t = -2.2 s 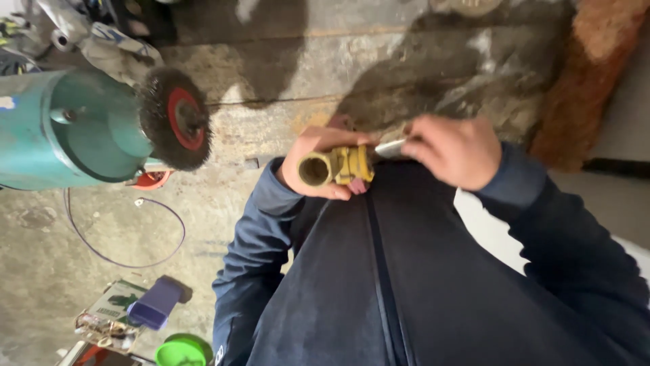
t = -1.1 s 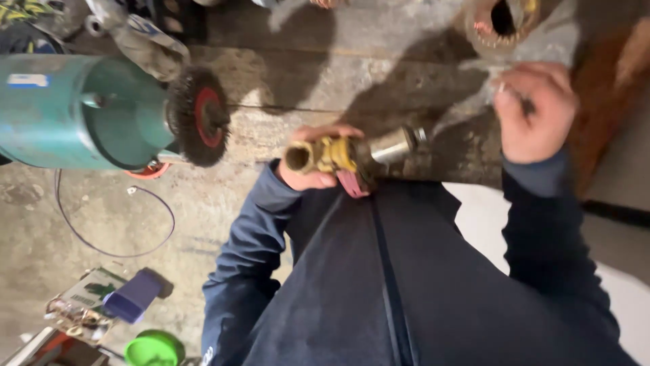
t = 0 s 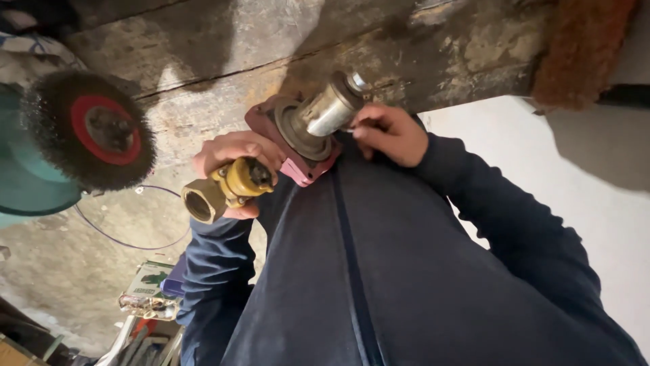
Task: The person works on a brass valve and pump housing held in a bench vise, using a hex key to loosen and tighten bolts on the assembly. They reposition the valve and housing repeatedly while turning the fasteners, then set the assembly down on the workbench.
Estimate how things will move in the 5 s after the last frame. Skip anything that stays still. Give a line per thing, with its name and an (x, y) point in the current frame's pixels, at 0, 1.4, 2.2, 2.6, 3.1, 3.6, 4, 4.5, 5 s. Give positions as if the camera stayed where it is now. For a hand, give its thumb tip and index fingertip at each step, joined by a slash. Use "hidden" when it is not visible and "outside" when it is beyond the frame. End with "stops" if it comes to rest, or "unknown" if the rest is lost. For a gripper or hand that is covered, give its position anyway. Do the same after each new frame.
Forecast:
red pump housing with brass valve and steel rotor: (289, 142) (299, 156) (309, 166) (298, 160) (274, 137) (268, 135) (261, 130) (265, 142) (262, 148)
left hand: (252, 220)/(253, 149) (300, 239)/(293, 182) (330, 255)/(316, 201) (318, 248)/(309, 198) (287, 214)/(279, 170) (273, 200)/(276, 174) (266, 197)/(266, 170) (254, 223)/(244, 180) (234, 199)/(248, 133)
right hand: (368, 142)/(359, 125) (359, 143)/(363, 131) (353, 139)/(354, 140) (344, 137)/(341, 113) (343, 136)/(336, 105) (344, 139)/(333, 114) (335, 133)/(322, 105) (333, 148)/(314, 130) (345, 142)/(336, 140)

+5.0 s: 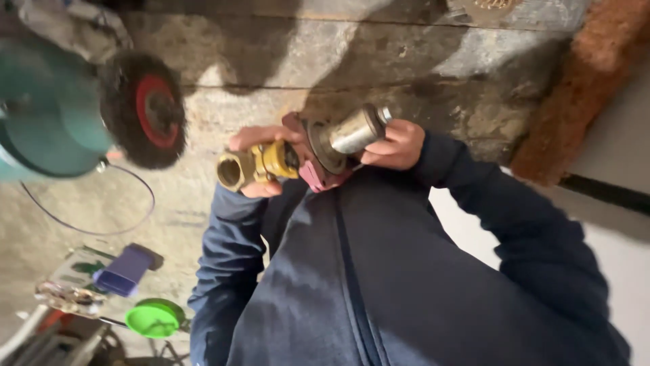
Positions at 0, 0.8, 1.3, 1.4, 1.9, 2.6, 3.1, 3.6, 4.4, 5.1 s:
red pump housing with brass valve and steel rotor: (311, 155) (311, 164) (309, 163) (312, 163) (327, 172) (319, 164) (321, 164) (321, 166) (328, 161) (338, 167)
steel hex key: hidden (378, 147) (379, 157) (381, 158) (379, 167) (381, 163) (378, 166) (374, 167) stops
left hand: (279, 194)/(296, 138) (293, 201)/(305, 139) (293, 199)/(305, 140) (297, 198)/(307, 139) (321, 208)/(331, 150) (303, 201)/(317, 144) (305, 203)/(320, 148) (302, 208)/(319, 152) (301, 214)/(317, 159) (317, 222)/(331, 165)
right hand: (366, 165)/(359, 161) (386, 148)/(382, 147) (387, 153)/(382, 151) (385, 153)/(380, 151) (384, 162)/(383, 170) (401, 184)/(384, 168) (391, 176)/(380, 181) (395, 162)/(384, 143) (384, 178)/(380, 172) (387, 163)/(384, 174)

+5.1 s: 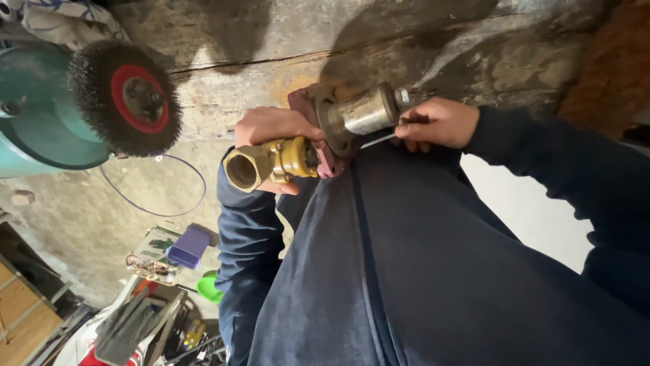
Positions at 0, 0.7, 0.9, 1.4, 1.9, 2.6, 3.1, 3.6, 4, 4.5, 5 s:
red pump housing with brass valve and steel rotor: (319, 136) (320, 143) (317, 145) (316, 149) (318, 149) (319, 148) (322, 148) (329, 149) (342, 153) (334, 148) (328, 148)
steel hex key: (384, 138) (387, 139) (380, 143) (380, 145) (391, 140) (383, 142) (385, 141) (396, 139) (408, 138) (391, 138) (377, 147)
left hand: (298, 197)/(314, 135) (306, 201)/(326, 139) (304, 204)/(323, 141) (314, 204)/(330, 146) (312, 206)/(329, 148) (315, 206)/(331, 149) (320, 205)/(335, 147) (333, 205)/(348, 149) (347, 210)/(367, 154) (334, 207)/(353, 151) (330, 202)/(345, 143)
right hand: (399, 129)/(399, 142) (404, 150)/(398, 144) (397, 137)/(381, 126) (400, 143)/(394, 132) (408, 148)/(400, 144) (407, 142)/(398, 136) (408, 139)/(396, 132) (408, 133)/(401, 123) (404, 152)/(390, 134) (409, 138)/(403, 127) (383, 161)/(377, 144)

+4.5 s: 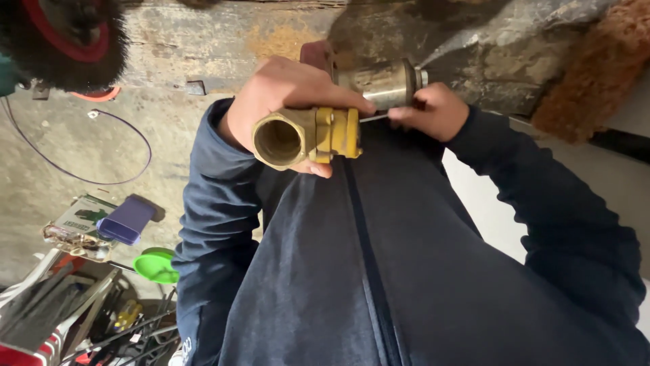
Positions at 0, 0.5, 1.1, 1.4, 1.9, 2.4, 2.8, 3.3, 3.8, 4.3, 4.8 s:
red pump housing with brass valve and steel rotor: (340, 108) (335, 106) (334, 99) (324, 95) (337, 122) (325, 123) (310, 132) (304, 140) (310, 135) (311, 132) (312, 127)
steel hex key: (380, 117) (368, 123) (365, 118) (370, 107) hidden hidden hidden outside (332, 73) stops
left hand: (330, 178)/(363, 113) (326, 173)/(355, 103) (316, 167)/(347, 93) (303, 160)/(331, 87) (324, 189)/(355, 126) (312, 202)/(336, 146) (290, 223)/(308, 169) (288, 228)/(302, 182) (306, 204)/(332, 188) (313, 211)/(339, 191) (313, 212)/(341, 188)
right hand: (399, 118)/(393, 106) (372, 138)/(368, 120) (384, 128)/(373, 119) (383, 122)/(372, 112) (368, 135)/(357, 113) (395, 118)/(394, 104) outside outside (330, 70)/(328, 68) (323, 62)/(319, 66) (328, 57)/(324, 64)

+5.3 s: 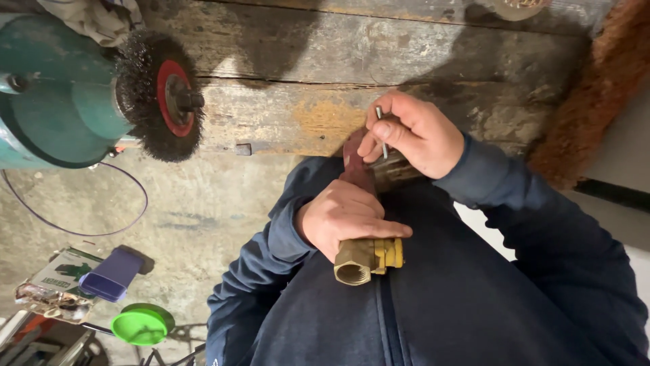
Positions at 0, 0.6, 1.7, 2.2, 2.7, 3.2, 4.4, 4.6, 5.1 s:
red pump housing with brass valve and steel rotor: (362, 181) (365, 180) (368, 169) (371, 161) (389, 172) (389, 172) (384, 170) (379, 182) (374, 184)
steel hex key: (382, 132) (385, 133) (373, 108) hidden hidden hidden hidden hidden (402, 163)
left hand: (375, 254)/(405, 231) (381, 248)/(408, 229) (396, 251)/(421, 203) (397, 255)/(428, 193) (359, 100)/(377, 60) (404, 124)/(390, 70) (452, 258)/(433, 248) (441, 273)/(419, 267) (417, 269)/(399, 269)
right hand: (378, 125)/(372, 128) (380, 132)/(378, 132) (341, 114)/(372, 114) (361, 94)/(370, 104) (375, 81)/(371, 90) (358, 108)/(368, 120) (442, 137)/(420, 153) (423, 183)/(415, 182) (398, 213)/(385, 200)

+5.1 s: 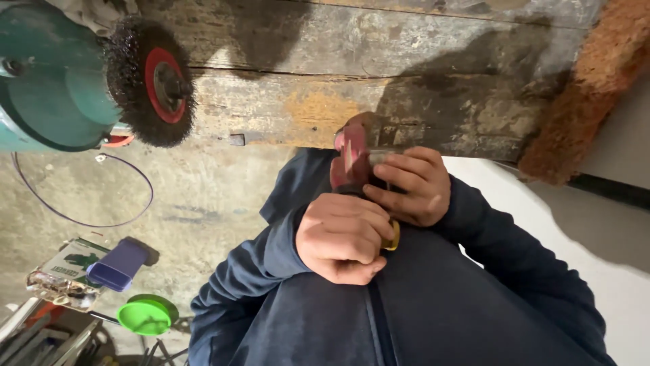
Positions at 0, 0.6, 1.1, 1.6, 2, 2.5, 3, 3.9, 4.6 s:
red pump housing with brass valve and steel rotor: (353, 173) (360, 172) (351, 163) (349, 164) (353, 165) (350, 165) (353, 165) (364, 154) (358, 150)
steel hex key: (386, 155) (386, 175) (405, 102) (386, 141) (391, 135) (386, 139) (387, 142) (388, 128) (379, 127)
left hand: (389, 254)/(371, 254) (379, 254)/(364, 251) (359, 252)/(343, 244) (361, 252)/(345, 245) (372, 256)/(355, 248) (377, 256)/(358, 250) (381, 253)/(363, 248) (375, 240)/(356, 234) (365, 232)/(349, 225)
right hand: (382, 204)/(369, 190) (369, 143)/(370, 129) (422, 123)/(423, 119) (406, 139)/(400, 137) (403, 131)/(399, 132) (403, 137)/(400, 133) (402, 140)/(405, 133) (416, 118)/(409, 107) (413, 108)/(395, 105)

